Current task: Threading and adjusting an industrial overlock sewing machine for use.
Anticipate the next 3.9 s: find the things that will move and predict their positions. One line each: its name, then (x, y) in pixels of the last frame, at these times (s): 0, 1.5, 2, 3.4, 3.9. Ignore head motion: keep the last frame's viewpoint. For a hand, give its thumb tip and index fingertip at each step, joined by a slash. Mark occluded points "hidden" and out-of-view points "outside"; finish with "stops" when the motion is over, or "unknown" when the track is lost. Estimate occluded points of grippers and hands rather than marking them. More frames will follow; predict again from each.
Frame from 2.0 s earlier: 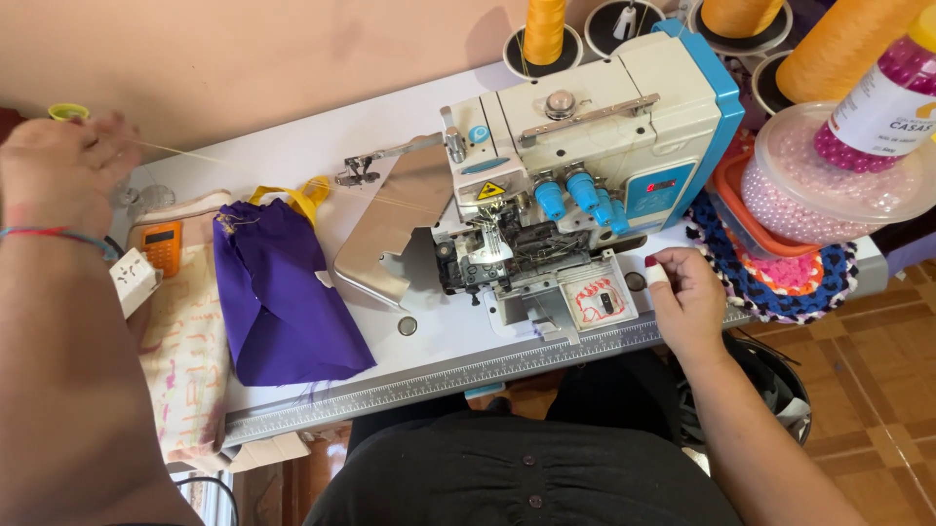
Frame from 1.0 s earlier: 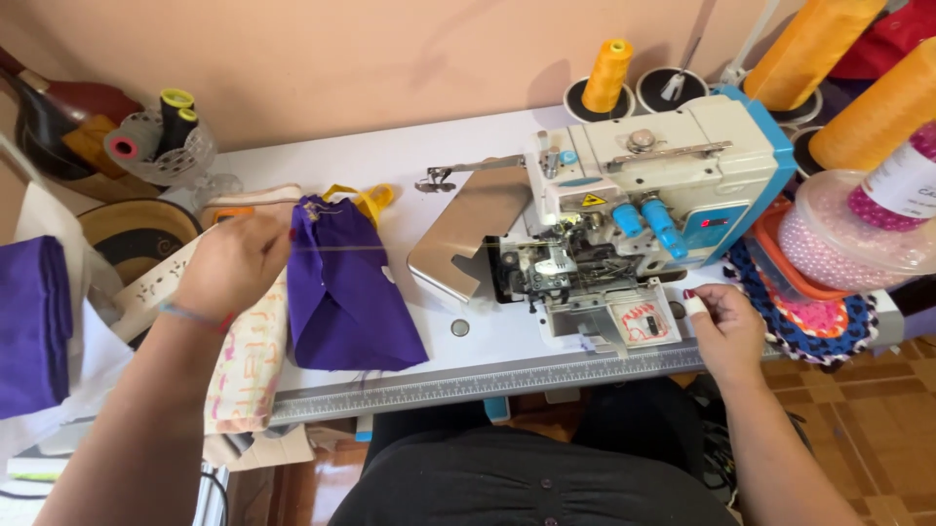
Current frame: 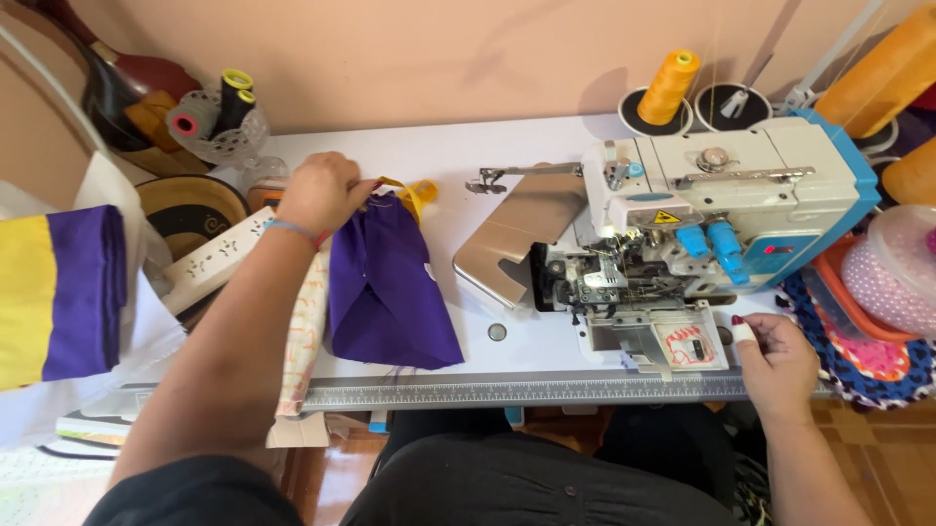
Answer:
yellow thread strand: (461, 216) (497, 225) (466, 234) hidden (563, 262)
metal tweezers: (763, 345) (636, 358) (520, 230) hidden (630, 460)
left hand: (377, 183)/(348, 192) (456, 216)/(454, 235) (417, 218)/(425, 242) (468, 298)/(483, 312) (606, 444)/(614, 450)
right hand: (745, 334)/(745, 323) (609, 348)/(591, 327) (492, 234)/(486, 246) (462, 376)/(437, 326) (663, 451)/(642, 440)

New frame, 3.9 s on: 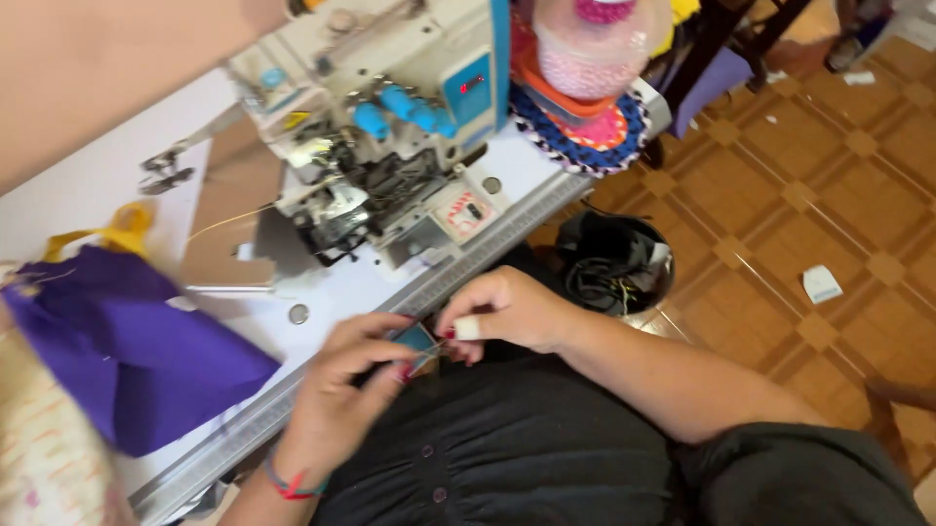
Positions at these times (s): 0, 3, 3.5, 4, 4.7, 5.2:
metal tweezers: (434, 352) hidden hidden hidden (574, 277) (569, 239)
dark fabric scrap: (597, 256) (629, 216) (636, 215) (617, 225) stops
right hand: (453, 325)/(439, 327) (619, 245)/(632, 253) (650, 233)/(663, 225) (604, 343)/(604, 343) (587, 278)/(579, 273) (545, 240)/(539, 230)

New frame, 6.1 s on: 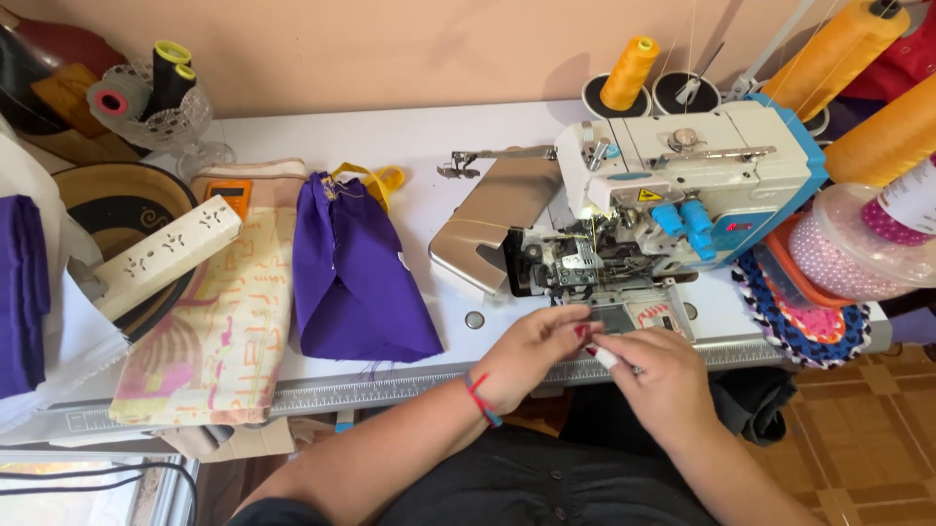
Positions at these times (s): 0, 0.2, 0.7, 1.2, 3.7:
yellow thread strand: (588, 300) (585, 285) (546, 341) hidden hidden
left hand: (582, 335)/(589, 311) (568, 318)/(580, 304) (531, 349)/(533, 348) (429, 456)/(481, 443) (235, 323)/(246, 311)
right hand: (606, 357)/(597, 338) (586, 392)/(575, 377) (573, 343)/(562, 335) (590, 322)/(567, 320) (594, 331)/(573, 302)

